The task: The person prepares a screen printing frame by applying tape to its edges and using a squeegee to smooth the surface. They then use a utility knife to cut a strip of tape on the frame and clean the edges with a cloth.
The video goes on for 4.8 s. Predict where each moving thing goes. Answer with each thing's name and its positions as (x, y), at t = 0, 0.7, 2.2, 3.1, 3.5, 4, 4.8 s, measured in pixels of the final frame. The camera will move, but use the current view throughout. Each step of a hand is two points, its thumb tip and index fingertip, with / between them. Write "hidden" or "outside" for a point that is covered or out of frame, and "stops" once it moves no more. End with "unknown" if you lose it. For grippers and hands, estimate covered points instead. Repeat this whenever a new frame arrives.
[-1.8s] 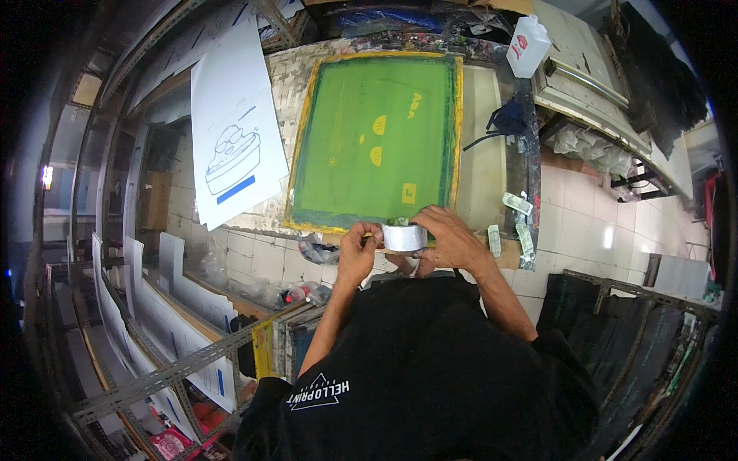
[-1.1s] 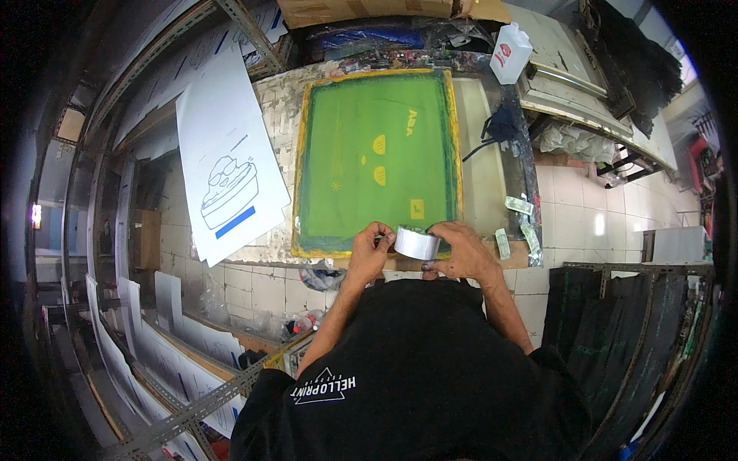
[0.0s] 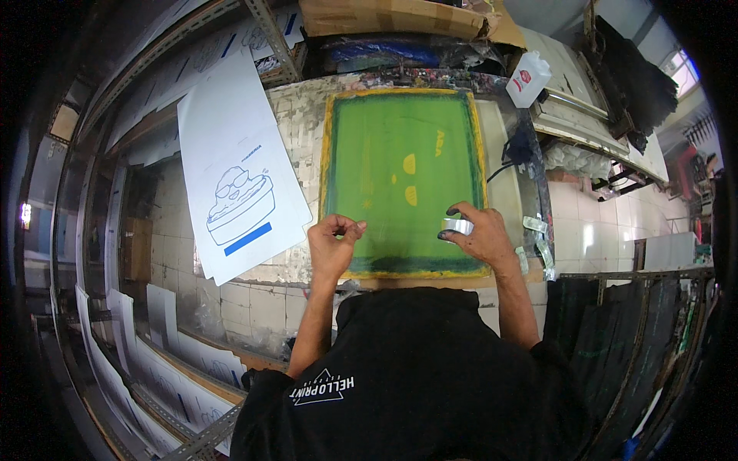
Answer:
roll of clear tape: (458, 226) (517, 227) (518, 179) stops
short strip of clear tape: (404, 228) (430, 271) (428, 103) (401, 109) stops
left hand: (361, 225)/(355, 231) (285, 289)/(273, 288) (378, 135)/(370, 133) (378, 130)/(366, 120) (377, 131)/(361, 122) (376, 133)/(358, 122) (415, 142)/(393, 123)
right hand: (447, 237)/(456, 212) (529, 266)/(534, 261) (454, 160)/(451, 133) (416, 121)/(421, 116) (414, 121)/(421, 111) stops

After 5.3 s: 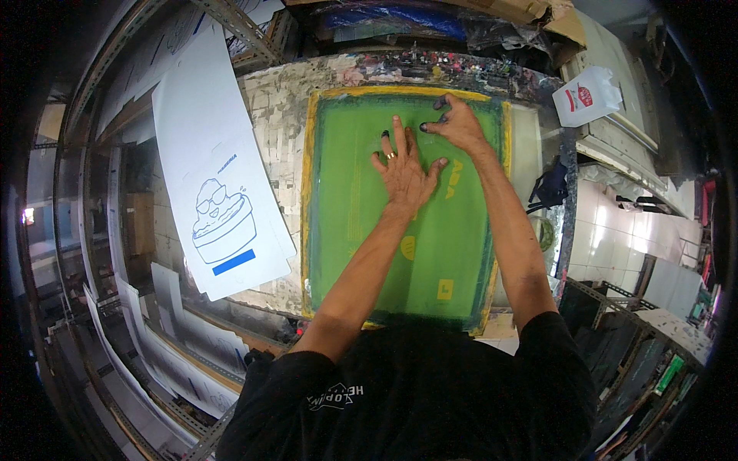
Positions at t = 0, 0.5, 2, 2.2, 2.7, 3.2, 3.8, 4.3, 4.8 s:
dark cloth rag: (551, 186) (551, 186) (481, 121) (461, 130) (455, 125) (453, 123) (458, 133) (457, 133) (479, 126)
left hand: (444, 162)/(408, 131) (461, 162)/(440, 131) (409, 161)/(401, 134) (415, 163)/(406, 136) (416, 166)/(409, 137) (417, 166)/(410, 137) (424, 169)/(411, 135) (438, 166)/(419, 132) (451, 166)/(438, 130)
right hand: (424, 130)/(439, 109) (517, 148)/(539, 131) (480, 128)/(479, 113) (458, 131)/(460, 120) (453, 127)/(458, 116) (445, 119)/(452, 117) (449, 114)/(457, 115) (448, 117)/(459, 117) (470, 120)/(484, 116)

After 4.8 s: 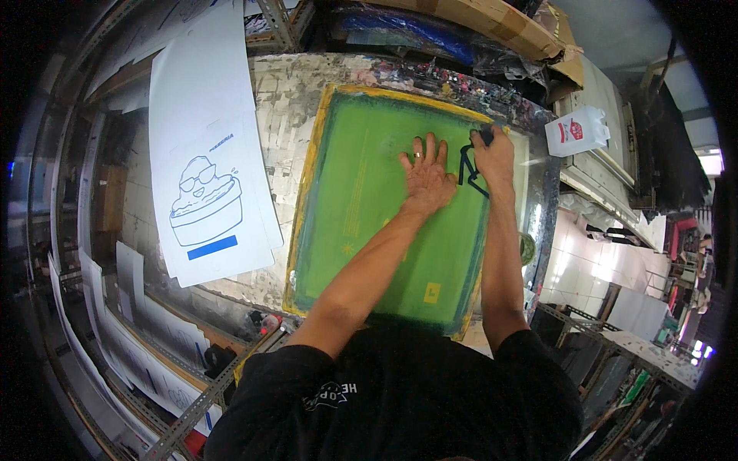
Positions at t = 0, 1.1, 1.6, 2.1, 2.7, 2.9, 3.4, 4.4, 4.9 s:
green screen printing frame: (397, 211) (397, 211) (397, 211) (397, 211) (397, 211) (397, 211) (397, 211) (394, 200) (415, 208)
dark cloth rag: (480, 144) (431, 134) (389, 125) (438, 132) (452, 133) (433, 135) (479, 150) (527, 261) (527, 263)
left hand: (446, 177)/(439, 142) (331, 200)/(301, 180) (328, 201)/(302, 182) (326, 198)/(304, 181) (319, 199)/(301, 182) (321, 196)/(304, 180) (313, 192)/(302, 179) (442, 329)/(464, 321) (477, 353)/(496, 348)
right hand: (472, 137)/(484, 135) (429, 155)/(432, 142) (394, 143)/(396, 132) (435, 145)/(440, 137) (451, 150)/(457, 140) (430, 148)/(435, 140) (482, 165)/(489, 154) (534, 268)/(550, 262) (514, 284)/(518, 277)

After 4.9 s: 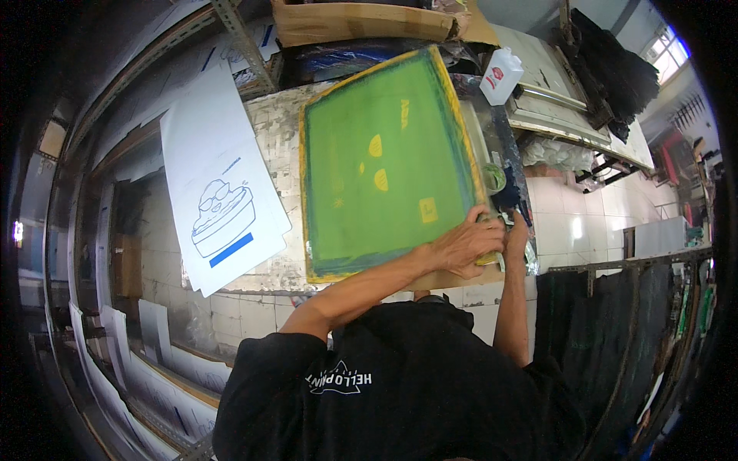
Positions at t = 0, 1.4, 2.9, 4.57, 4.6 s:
roll of clear tape: (492, 179) (492, 179) (493, 177) (388, 229) (389, 229)
green screen printing frame: (390, 171) (364, 195) (396, 191) stops
left hand: (481, 267)/(495, 252) (270, 300)/(275, 277) (318, 261)/(304, 266) (355, 235)/(355, 240) (356, 235)/(356, 240)
right hand: (502, 216)/(504, 210) (453, 234)/(452, 224) (494, 196)/(499, 184) (405, 252)/(401, 225) (407, 253)/(402, 227)

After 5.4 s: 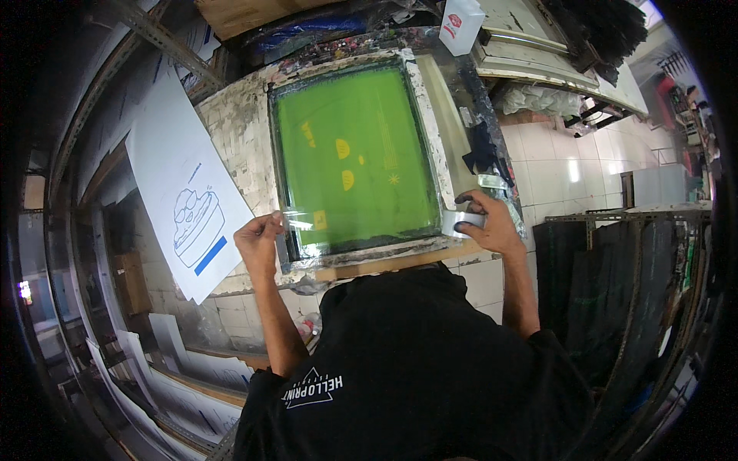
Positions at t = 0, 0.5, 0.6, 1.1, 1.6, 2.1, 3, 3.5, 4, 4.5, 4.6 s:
roll of clear tape: (464, 221) (472, 239) (466, 246) (467, 285) (479, 390) (511, 144) (496, 122) stops
long strip of clear tape: (363, 220) (350, 226) (343, 232) (318, 256) (220, 371) (217, 362) (267, 206) (391, 135) stops
left hand: (279, 214)/(277, 219) (245, 203)/(242, 201) (235, 205)/(233, 203) (187, 198)/(188, 190) (70, 256)/(75, 239) (82, 238)/(81, 219) (167, 91)/(173, 86) (366, 77)/(359, 75) (372, 84)/(366, 81) stops
right hand: (457, 228)/(461, 199) (464, 237)/(470, 221) (458, 241)/(469, 216) (463, 292)/(472, 286) (469, 456)/(463, 452) (504, 148)/(518, 144) (444, 234)/(443, 211) (399, 214)/(413, 195) (388, 213)/(402, 194) stops

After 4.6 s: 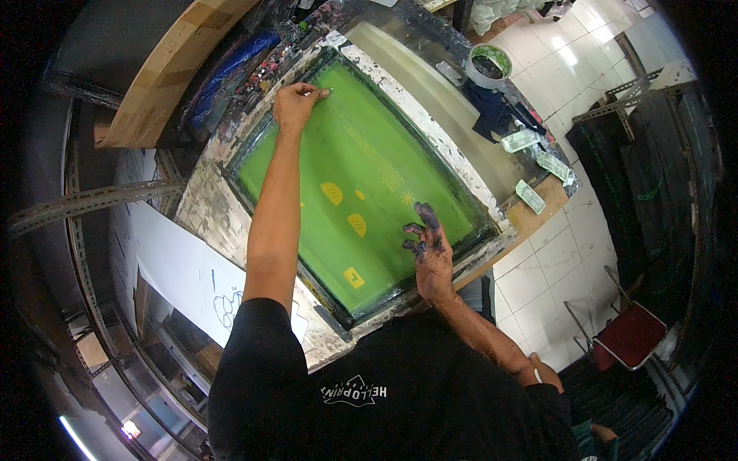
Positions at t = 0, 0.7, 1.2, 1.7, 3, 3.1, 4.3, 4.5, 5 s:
right hand: (423, 249)/(426, 209) (424, 250)/(422, 212) (422, 250)/(419, 214) (415, 224)/(415, 218) (424, 219)/(438, 206) stops

